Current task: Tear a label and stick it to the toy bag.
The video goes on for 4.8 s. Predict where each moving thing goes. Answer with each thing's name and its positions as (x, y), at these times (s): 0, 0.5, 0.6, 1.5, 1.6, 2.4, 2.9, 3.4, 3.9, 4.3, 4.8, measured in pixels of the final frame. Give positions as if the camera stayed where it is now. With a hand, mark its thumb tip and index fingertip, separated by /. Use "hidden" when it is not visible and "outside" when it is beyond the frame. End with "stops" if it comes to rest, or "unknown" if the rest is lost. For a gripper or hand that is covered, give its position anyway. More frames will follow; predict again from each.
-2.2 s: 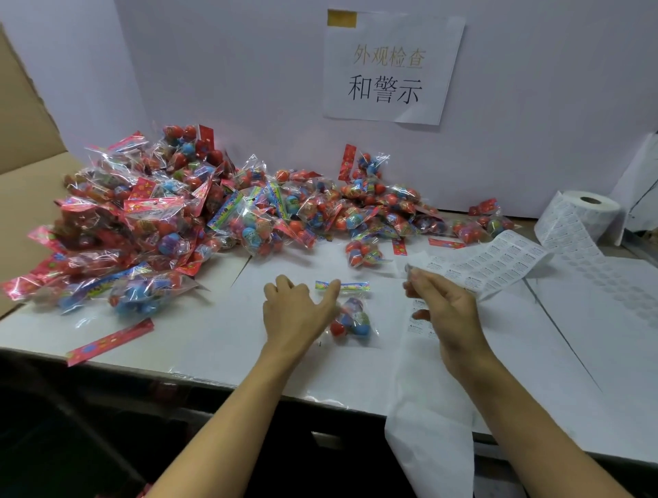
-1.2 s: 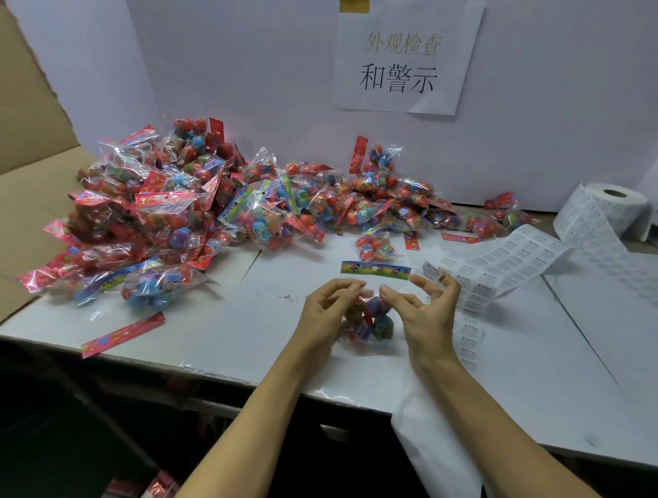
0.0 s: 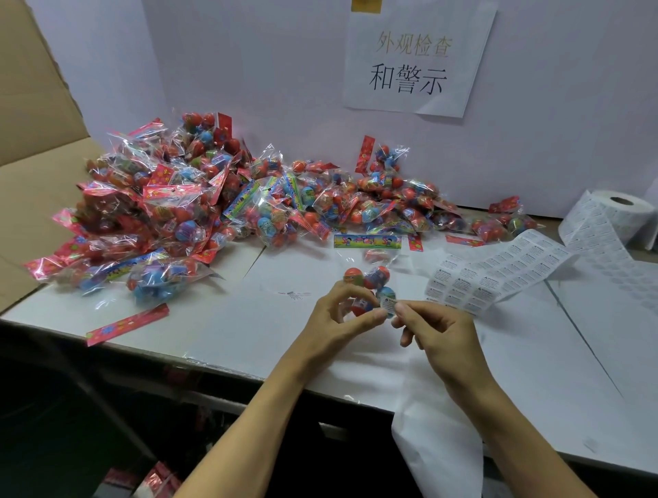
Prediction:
clear bag of toy eggs with blue-green header: (367, 282) (369, 284) (369, 285) (371, 287) (371, 286) (372, 286) (373, 287) (372, 286) (376, 289) (395, 304) (494, 352)
small white label: (390, 306) (385, 308) (386, 308) (387, 309) (386, 309) (388, 311) (386, 313) (385, 312) (389, 315) (408, 329) (519, 375)
left hand: (387, 309)/(381, 298) (387, 309)/(385, 307) (388, 309)/(384, 307) (386, 318)/(384, 286) (387, 314)/(383, 284) (381, 313)/(382, 288) (379, 316)/(383, 291) (381, 314)/(384, 288) (385, 311)/(385, 292) (385, 306)/(352, 254) (448, 336)/(447, 310)
right hand: (399, 304)/(389, 307) (393, 308)/(384, 307) (395, 305)/(391, 293) (389, 313)/(394, 317) (389, 312)/(393, 319) (406, 314)/(410, 328) (399, 306)/(394, 312) (392, 314)/(390, 308) (401, 309)/(395, 316) (406, 315)/(409, 301) (508, 356)/(508, 349)

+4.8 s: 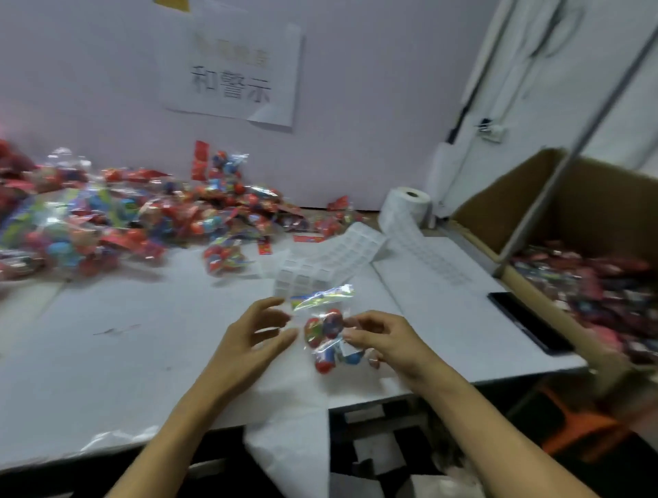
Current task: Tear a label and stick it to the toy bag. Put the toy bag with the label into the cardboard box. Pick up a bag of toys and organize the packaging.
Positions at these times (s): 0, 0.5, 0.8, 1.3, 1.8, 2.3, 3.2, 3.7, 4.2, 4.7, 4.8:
clear bag of toy eggs with creased blue-green header: (223, 257) (223, 257) (223, 257) (223, 257) (223, 257) (223, 257) (219, 304) (226, 279) (221, 285) (216, 296) (217, 298)
left hand: (291, 331)/(287, 307) (283, 333)/(288, 321) (281, 328)/(279, 321) (196, 312)/(195, 311) (210, 289)/(207, 270) (212, 269)/(218, 258) (207, 265)/(216, 276) (211, 267)/(221, 266) (223, 286)/(223, 266) (218, 279)/(219, 283) (217, 277)/(220, 282)
right hand: (340, 334)/(340, 328) (591, 324)/(577, 339) (400, 297)/(399, 301) (211, 299)/(204, 300) (232, 288)/(223, 290) (254, 272)/(265, 265) (221, 286)/(218, 292) (227, 272)/(217, 264) (221, 266)/(216, 281) (217, 279)/(215, 294) (219, 281)/(215, 293)

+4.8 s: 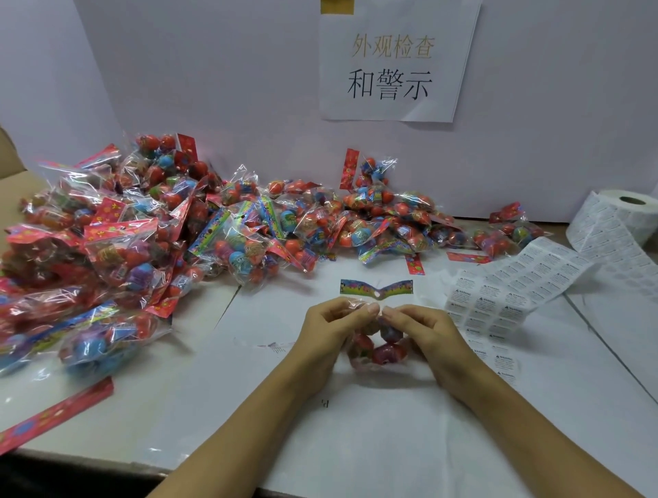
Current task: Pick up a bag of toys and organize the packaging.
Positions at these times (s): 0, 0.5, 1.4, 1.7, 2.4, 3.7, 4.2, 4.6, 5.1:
clear bag of toy eggs with creased blue-green header: (377, 331) (374, 335) (371, 303) (388, 299) (384, 322) (388, 301) (379, 285) (375, 291) (408, 299)
left hand: (380, 307)/(380, 311) (373, 314)/(373, 318) (373, 312)/(360, 295) (363, 319)/(381, 298) (372, 315)/(373, 315) (380, 318)/(373, 293) (372, 311)/(373, 299) (381, 324)/(369, 302) (384, 314)/(382, 326)
right hand: (382, 311)/(373, 323) (385, 309)/(384, 331) (400, 298)/(413, 305) (376, 327)/(385, 304) (388, 306)/(382, 309) (400, 290)/(389, 296) (397, 303)/(389, 297) (384, 317)/(385, 305) (397, 308)/(382, 311)

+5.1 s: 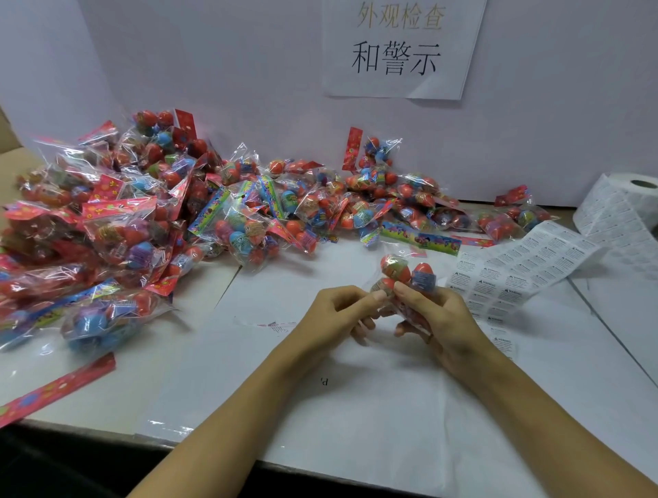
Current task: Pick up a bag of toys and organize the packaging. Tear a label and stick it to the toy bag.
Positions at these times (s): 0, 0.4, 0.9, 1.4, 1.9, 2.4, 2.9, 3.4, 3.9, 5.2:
clear bag of toy eggs with creased blue-green header: (409, 279) (397, 272) (393, 275) (385, 272) (385, 262) (388, 257) (388, 296) (376, 330) (384, 320) (334, 275)
left hand: (385, 294)/(383, 306) (378, 302)/(378, 301) (386, 307)/(390, 304) (379, 307)/(386, 311) (364, 295)/(370, 299) (354, 286)/(372, 286) (369, 279)/(377, 295) (373, 300)/(374, 291) (377, 299)/(376, 277) (436, 372)/(437, 362)
right hand: (398, 288)/(382, 291) (386, 291)/(378, 304) (399, 284)/(401, 319) (386, 307)/(408, 326) (400, 296)/(394, 307) (426, 275)/(402, 289) (403, 280)/(392, 286) (388, 305)/(383, 313) (396, 292)/(389, 297) (476, 246)/(450, 263)

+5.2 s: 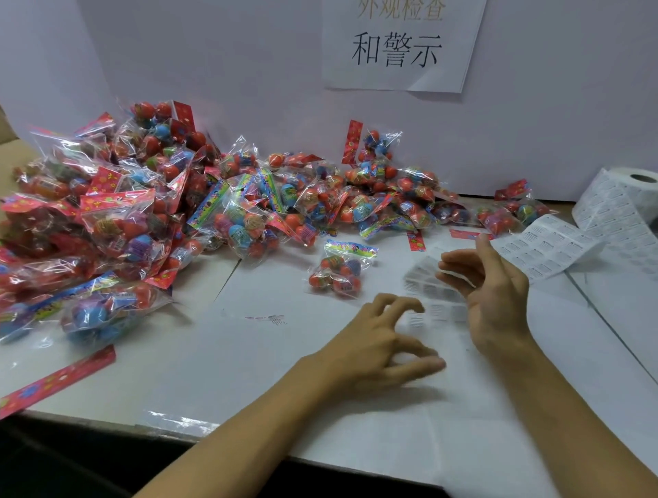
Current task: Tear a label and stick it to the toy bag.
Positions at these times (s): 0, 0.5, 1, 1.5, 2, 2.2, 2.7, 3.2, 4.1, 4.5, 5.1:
small white label: hidden hidden hidden hidden hidden hidden (392, 312) (396, 312) (393, 313) (394, 306) (394, 296)
long white strip of labels: (509, 257) (462, 262) (459, 257) (437, 251) (436, 256) (436, 255) (443, 258) (448, 256) (453, 255) (445, 262) (504, 267)
left hand: (434, 364)/(435, 354) (404, 332)/(365, 312) (386, 318)/(380, 297) (363, 273)/(363, 268) (385, 312)/(368, 268) (387, 309)/(366, 268) (387, 313)/(365, 268) (388, 317)/(366, 261) (393, 315)/(368, 258) (399, 317)/(372, 266) (392, 291)/(397, 306)
right hand: (475, 239)/(449, 256) (400, 320)/(394, 291) (414, 297)/(404, 288) (409, 300)/(403, 295) (393, 315)/(397, 297) (391, 312)/(400, 305) (399, 314)/(401, 315) (394, 317)/(400, 316) (401, 312)/(401, 315) (458, 258)/(458, 263) (390, 311)/(396, 296)

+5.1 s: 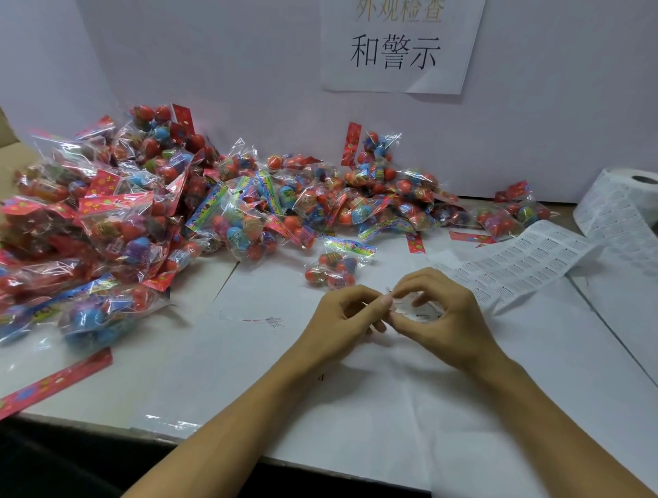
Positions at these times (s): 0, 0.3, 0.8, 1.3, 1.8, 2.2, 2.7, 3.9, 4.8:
clear bag of toy eggs with creased blue-green header: (335, 266) (335, 266) (335, 266) (371, 279) (363, 287) (372, 309) (364, 312) (345, 273) (350, 278)
small white label: (392, 299) (391, 299) (386, 290) (450, 224) (449, 222) (428, 234) (425, 240) (409, 270) (382, 299)
left hand: (389, 294)/(394, 309) (384, 299)/(394, 306) (347, 292)/(340, 252) (353, 292)/(360, 280) (363, 272)/(348, 266) (368, 294)/(376, 280) (363, 281)/(374, 289) (371, 283)/(353, 233) (385, 306)/(382, 278)
right hand: (387, 314)/(393, 299) (382, 320)/(388, 295) (395, 303)/(392, 292) (390, 295)/(450, 223) (397, 292)/(446, 226) (393, 293)/(429, 235) (388, 298)/(423, 241) (414, 276)/(415, 270) (385, 300)/(390, 293)

